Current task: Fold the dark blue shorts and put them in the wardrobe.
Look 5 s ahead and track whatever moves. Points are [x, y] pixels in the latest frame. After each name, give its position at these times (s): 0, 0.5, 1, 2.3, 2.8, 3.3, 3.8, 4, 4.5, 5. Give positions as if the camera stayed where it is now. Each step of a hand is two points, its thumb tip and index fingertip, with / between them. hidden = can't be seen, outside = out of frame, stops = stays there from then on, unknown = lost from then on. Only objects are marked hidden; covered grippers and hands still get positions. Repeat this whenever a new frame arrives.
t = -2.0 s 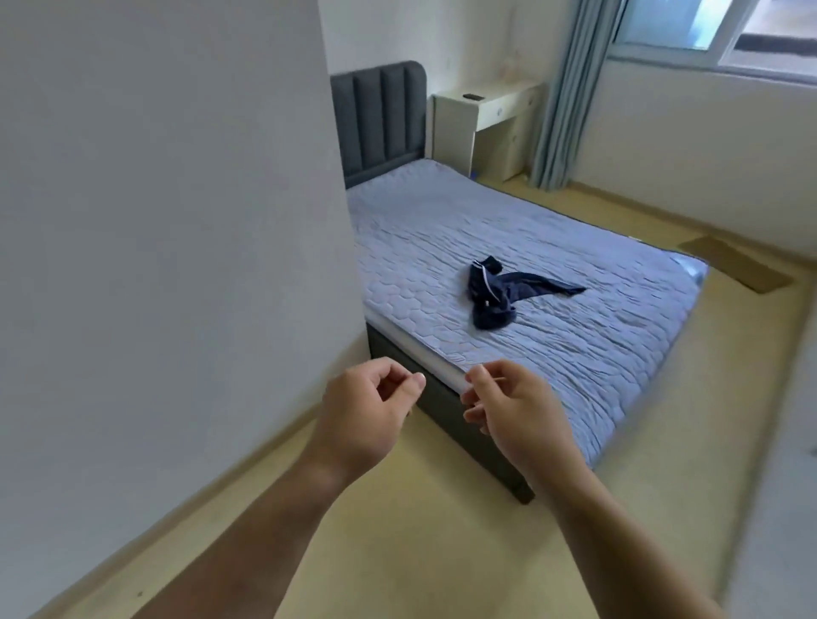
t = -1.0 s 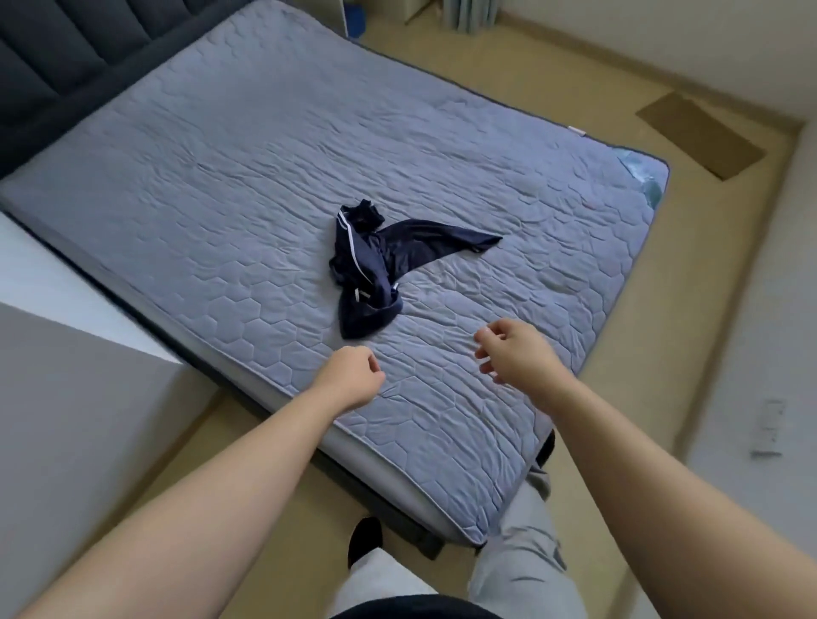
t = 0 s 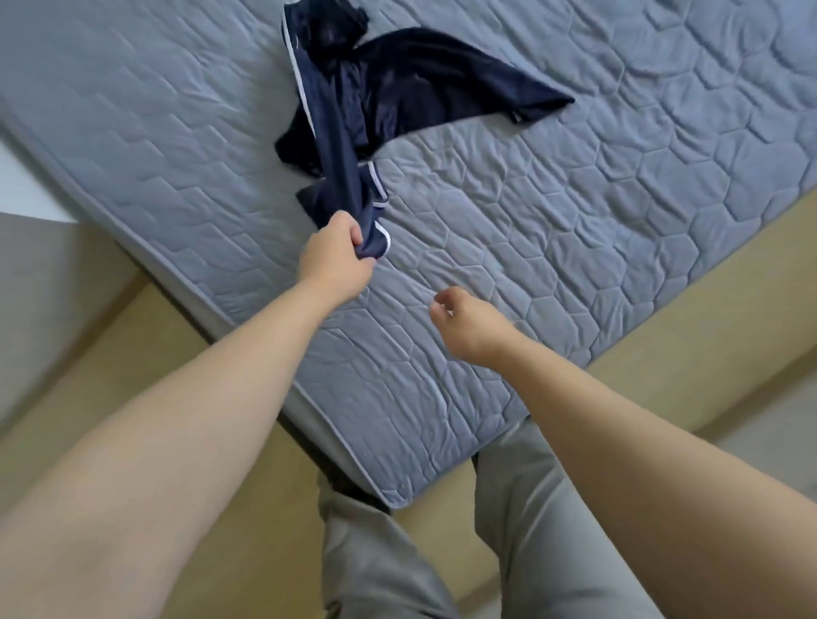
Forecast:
dark blue shorts with white stripes: [364, 109] [324, 293] [108, 391] outside outside hidden hidden hidden hidden hidden
right hand: [433, 301]/[439, 296] [255, 441]/[370, 260] unknown

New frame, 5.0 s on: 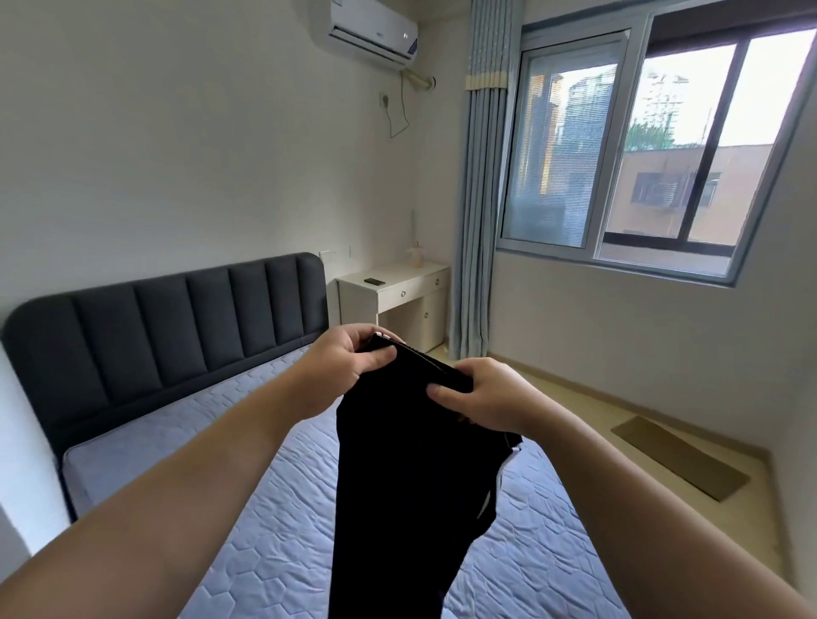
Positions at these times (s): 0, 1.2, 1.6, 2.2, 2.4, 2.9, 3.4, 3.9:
dark blue shorts with white stripes: [411, 479] [492, 471] [521, 423] [627, 400] [655, 403] [658, 357] outside outside
left hand: [393, 354]/[403, 351] [474, 343]/[470, 335] [500, 307]/[509, 306] [594, 305]/[599, 300] [613, 295]/[621, 292] [601, 303]/[612, 293] outside outside
right hand: [427, 389]/[445, 397] [523, 355]/[553, 362] [569, 320]/[580, 300] [639, 306]/[646, 306] [664, 295]/[674, 294] [659, 305]/[664, 298] outside outside

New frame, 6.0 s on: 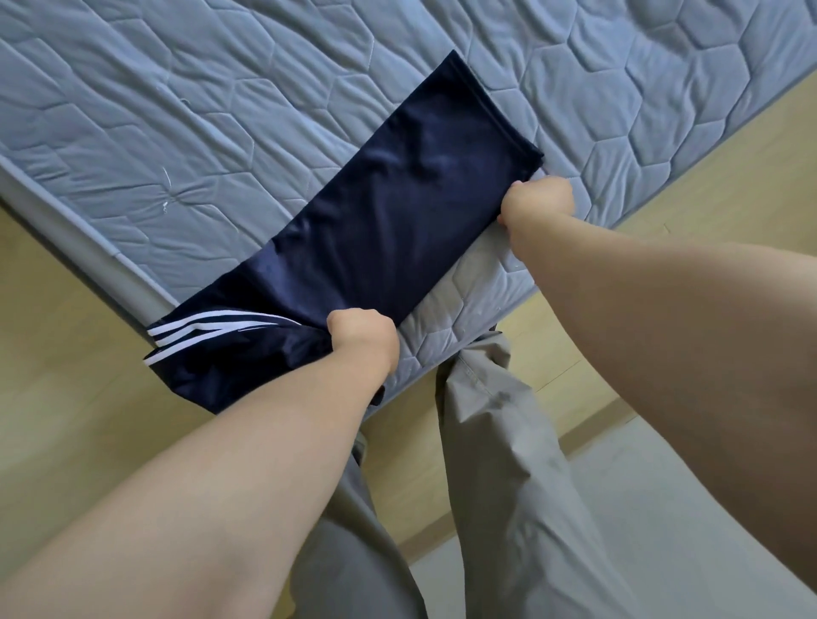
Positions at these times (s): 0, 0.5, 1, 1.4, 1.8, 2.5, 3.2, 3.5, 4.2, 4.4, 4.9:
dark blue shorts with white stripes: [370, 236] [353, 254] [350, 283] [393, 244] [427, 230] [360, 228] [288, 315] [280, 322] [296, 316] [267, 332] outside
left hand: [369, 346]/[374, 350] [356, 363]/[345, 366] [420, 218]/[441, 198] [474, 109]/[466, 87] [483, 102]/[468, 57] [459, 214]/[412, 152] [150, 315]/[213, 325] [238, 329]/[211, 310] [251, 309]/[249, 313] [224, 325]/[232, 327] outside

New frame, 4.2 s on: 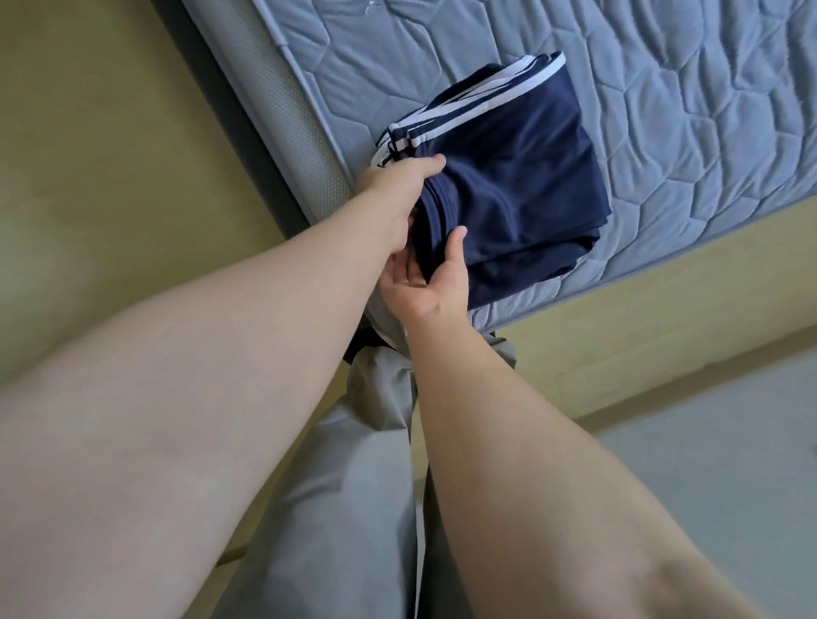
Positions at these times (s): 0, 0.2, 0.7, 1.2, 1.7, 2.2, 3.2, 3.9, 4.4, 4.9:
dark blue shorts with white stripes: [504, 185] [496, 185] outside hidden hidden hidden hidden hidden hidden hidden
left hand: [447, 163]/[420, 175] [439, 163]/[418, 177] outside unknown
right hand: [449, 212]/[415, 236] [458, 213]/[441, 222] unknown

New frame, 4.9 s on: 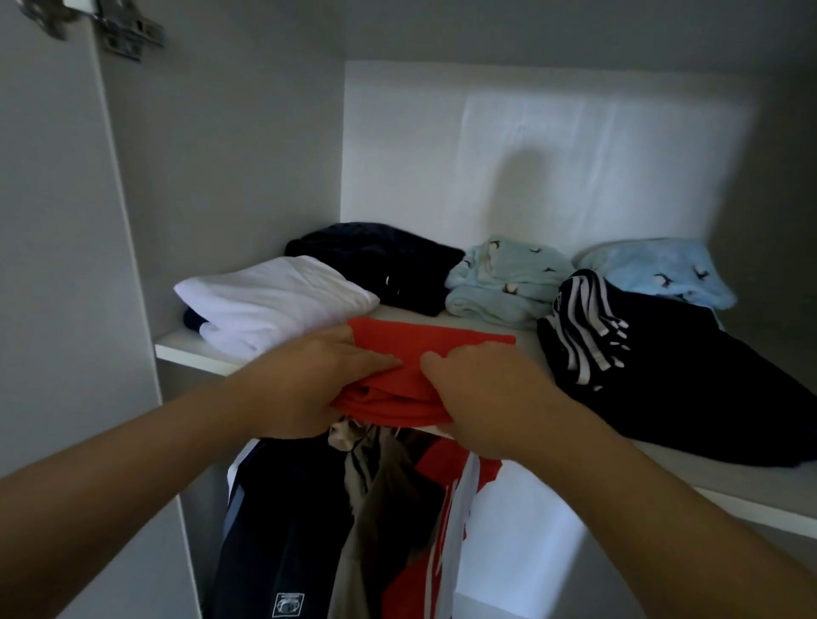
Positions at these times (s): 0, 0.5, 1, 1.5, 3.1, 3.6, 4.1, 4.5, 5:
folded red garment: [408, 370] [366, 236] [256, 267] [251, 258] stops
light blue patterned fleece garment: [657, 272] [657, 272] [657, 272] [657, 272] [657, 272] [667, 289] [652, 292] [642, 287] [690, 246]
left hand: [356, 410]/[400, 362] [319, 207]/[306, 184] [251, 313]/[273, 297] [395, 296]/[398, 270] [529, 282]/[512, 266] [668, 304]/[679, 250] [652, 356]/[670, 295] [647, 352]/[668, 288] [671, 267]/[704, 193]
right hand: [430, 412]/[431, 375] [409, 213]/[419, 201] [330, 301]/[326, 281] [446, 243]/[447, 229] [598, 249]/[577, 309] unknown

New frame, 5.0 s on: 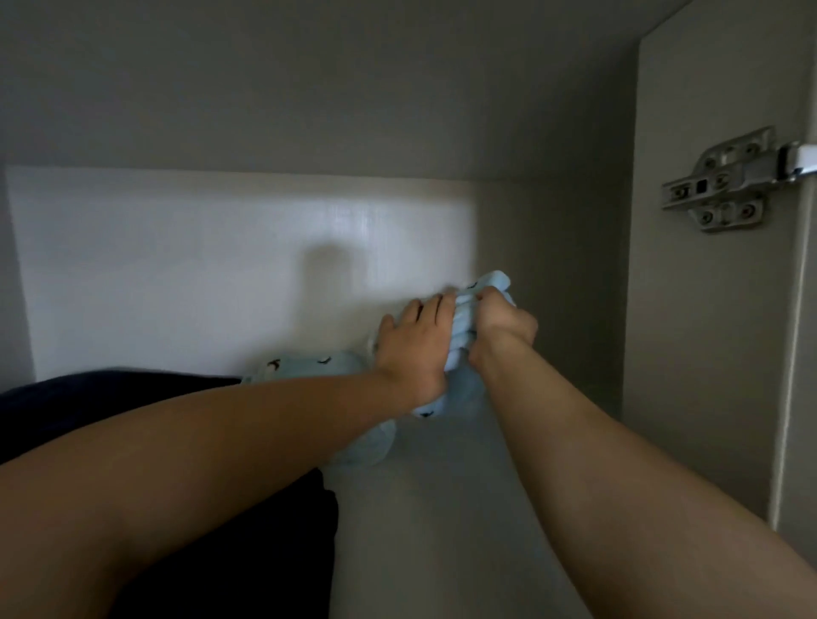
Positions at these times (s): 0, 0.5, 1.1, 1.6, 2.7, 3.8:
light blue patterned fleece garment: [453, 338] [337, 253] [317, 339] [303, 359] [310, 366] [223, 454]
left hand: [442, 364]/[446, 288] [315, 290]/[346, 235] [282, 362]/[298, 309] [284, 293]/[293, 282] [266, 391]/[260, 367] outside
right hand: [490, 285]/[476, 311] [371, 255]/[367, 258] [346, 335]/[381, 338] [319, 294]/[337, 257] [308, 347]/[321, 332] outside

